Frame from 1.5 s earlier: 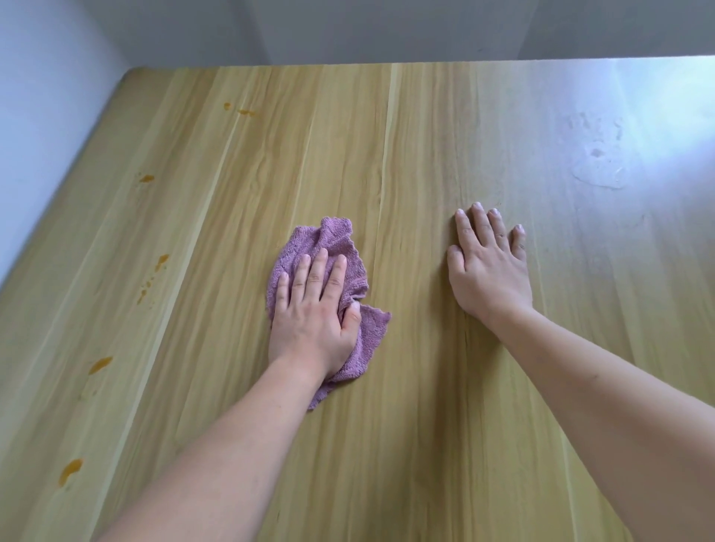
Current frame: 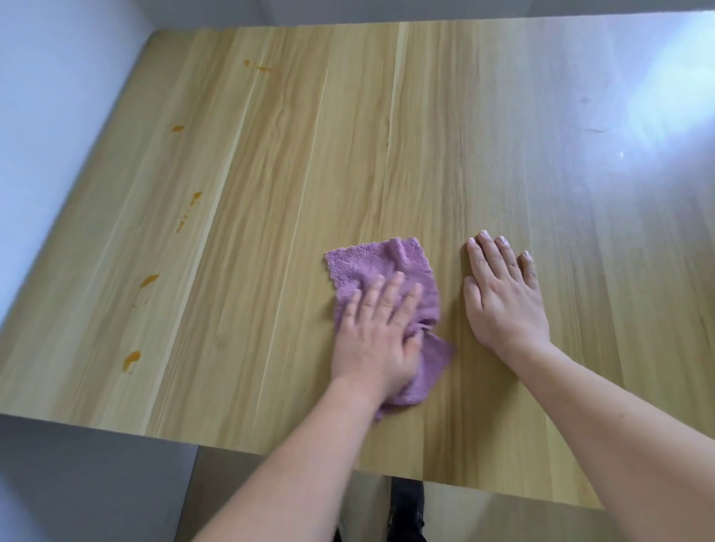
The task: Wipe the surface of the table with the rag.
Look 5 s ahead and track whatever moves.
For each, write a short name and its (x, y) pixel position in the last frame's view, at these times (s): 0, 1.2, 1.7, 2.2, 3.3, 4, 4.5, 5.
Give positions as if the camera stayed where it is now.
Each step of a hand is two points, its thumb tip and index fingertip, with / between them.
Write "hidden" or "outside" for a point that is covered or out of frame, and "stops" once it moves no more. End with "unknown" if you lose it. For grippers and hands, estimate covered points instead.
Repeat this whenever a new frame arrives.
purple rag: (388, 316) (311, 373) (329, 384) (399, 355) (233, 338) (244, 271) (216, 235) (209, 235)
left hand: (414, 330)/(407, 284) (342, 363)/(305, 331) (346, 401)/(339, 345) (447, 367)/(425, 312) (275, 333)/(256, 292) (279, 269)/(274, 227) (236, 223)/(229, 190) (230, 220)/(222, 187)
right hand: (474, 278)/(475, 241) (482, 335)/(489, 292) (478, 336)/(486, 294) (481, 336)/(485, 294) (325, 272)/(340, 238) (327, 272)/(340, 238) (327, 273)/(339, 238) (324, 183)/(335, 147)

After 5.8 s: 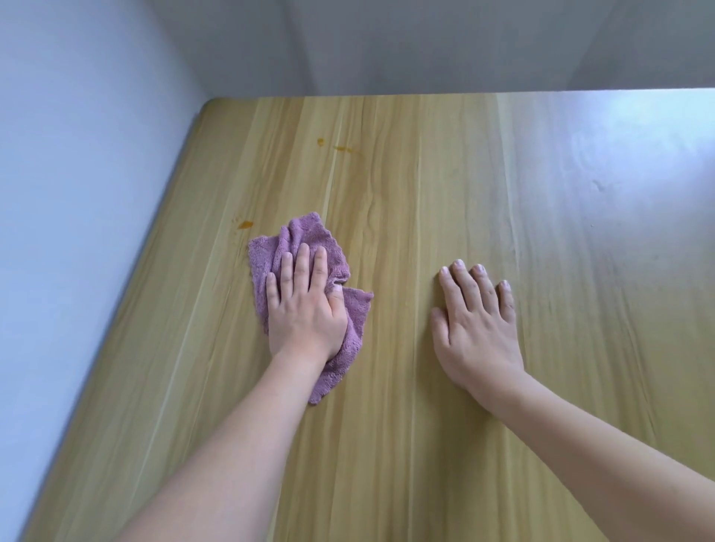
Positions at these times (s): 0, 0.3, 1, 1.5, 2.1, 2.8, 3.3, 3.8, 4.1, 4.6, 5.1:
purple rag: (309, 300) (309, 301) (379, 274) (362, 245) (334, 213) (387, 196) (362, 172) (337, 152) (391, 143) (341, 155) (340, 146)
left hand: (332, 284)/(314, 247) (332, 284)/(314, 246) (419, 268)/(405, 229) (398, 234)/(388, 197) (359, 196)/(347, 166) (419, 193)/(420, 158) (394, 157)/(385, 129) (353, 136)/(340, 112) (422, 134)/(426, 107) (362, 137)/(341, 115) (358, 131)/(348, 105)
right hand: (440, 311)/(447, 272) (445, 221)/(449, 191) (447, 221)/(450, 190) (446, 221)/(450, 190) (443, 189)/(445, 177) (446, 157)/(454, 130) stops

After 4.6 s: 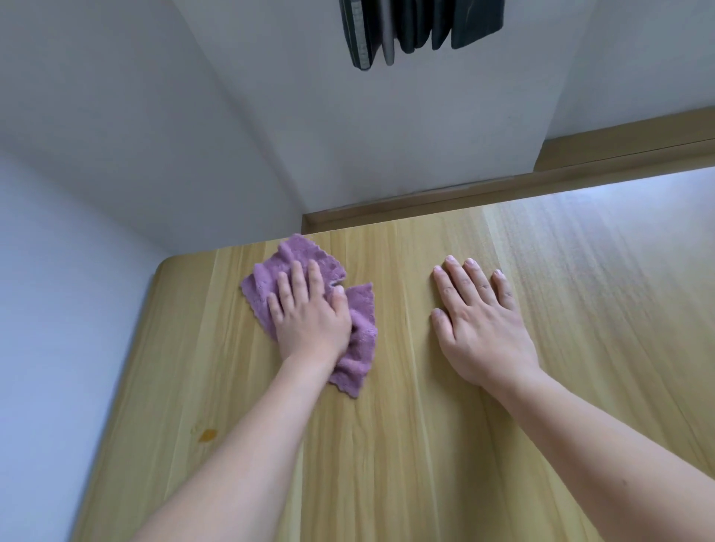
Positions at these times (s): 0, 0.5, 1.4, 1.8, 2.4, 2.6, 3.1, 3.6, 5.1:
purple rag: (313, 311) (311, 297) (261, 300) (223, 308) (196, 319) (235, 316) (191, 331) (238, 345) (200, 388)
left hand: (334, 288)/(307, 262) (329, 279)/(313, 247) (273, 282)/(265, 250) (244, 279)/(224, 258) (203, 294)/(179, 279) (256, 287)/(231, 269) (201, 308)/(173, 292) (254, 326)/(237, 292) (216, 365)/(190, 333)
right hand: (441, 306)/(443, 264) (439, 306)/(440, 265) (343, 283)/(354, 249) (344, 286)/(355, 248) (343, 285)/(354, 249) (345, 285)/(357, 249) (344, 286)/(353, 250) (348, 286)/(355, 252) (311, 384)/(322, 334)

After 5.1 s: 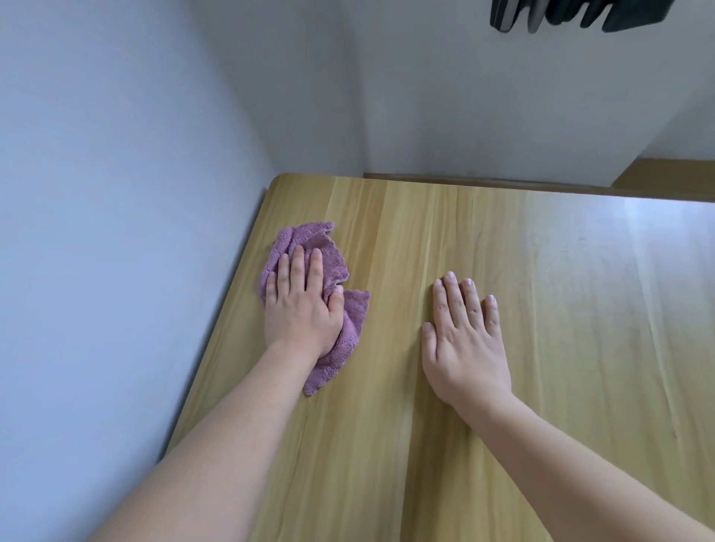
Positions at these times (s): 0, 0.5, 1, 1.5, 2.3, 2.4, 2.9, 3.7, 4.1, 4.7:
purple rag: (313, 302) (305, 318) (371, 336) (250, 368) (249, 370) (250, 367) (374, 416) (306, 473) (220, 480) outside
left hand: (334, 284)/(310, 249) (324, 308)/(305, 270) (406, 336)/(391, 291) (267, 355)/(248, 315) (265, 355)/(247, 317) (266, 352)/(247, 314) (397, 425)/(390, 363) (325, 479)/(321, 409) (244, 473)/(226, 411) outside/(385, 488)
right hand: (435, 322)/(448, 280) (432, 321)/(442, 278) (434, 323)/(443, 279) (435, 321)/(443, 277) (449, 477)/(466, 414) (447, 472)/(463, 409) (451, 471)/(463, 408) (454, 467)/(466, 409) (450, 482)/(467, 424) outside/(462, 541)

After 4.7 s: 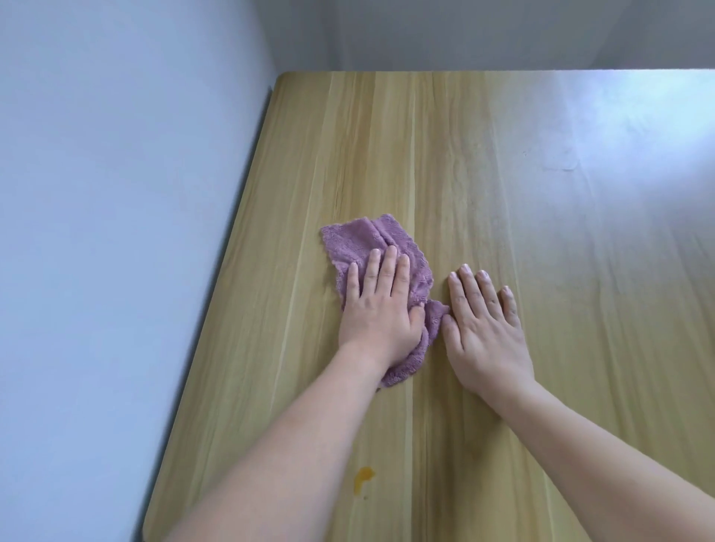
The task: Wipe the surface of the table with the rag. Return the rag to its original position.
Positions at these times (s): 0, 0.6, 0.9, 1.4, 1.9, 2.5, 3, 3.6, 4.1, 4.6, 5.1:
purple rag: (382, 293) (341, 338) (311, 351) (306, 371) (228, 431) (285, 470) (229, 492) (414, 507) outside outside outside
left hand: (417, 302)/(399, 257) (382, 336)/(347, 298) (324, 357)/(312, 309) (341, 365)/(298, 338) (250, 418)/(213, 381) (285, 497)/(276, 431) (258, 475)/(195, 482) outside/(446, 514) (521, 537)/(529, 508) outside outside
right hand: (450, 313)/(457, 273) (452, 315)/(461, 274) (453, 315)/(459, 273) (473, 393)/(478, 342) (479, 418)/(486, 366) (480, 422)/(484, 369) (481, 423)/(485, 368) outside/(595, 493) outside outside outside

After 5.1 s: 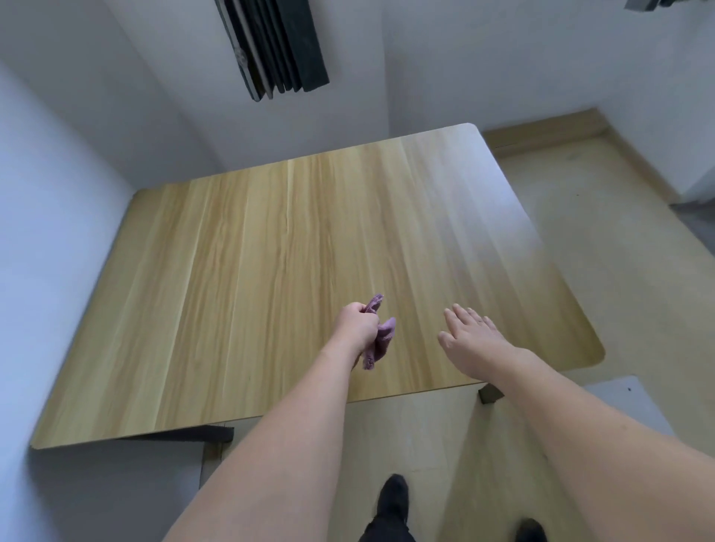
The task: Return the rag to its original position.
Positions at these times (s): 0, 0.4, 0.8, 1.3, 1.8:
purple rag: (377, 332) (532, 325) (659, 332) (690, 385) (626, 415)
left hand: (365, 327)/(375, 322) (520, 317)/(528, 315) (648, 320)/(645, 316) (682, 378)/(675, 373) (618, 404)/(616, 407)
right hand: (446, 329)/(448, 306) (618, 331)/(606, 308) outside outside (655, 405)/(643, 390)

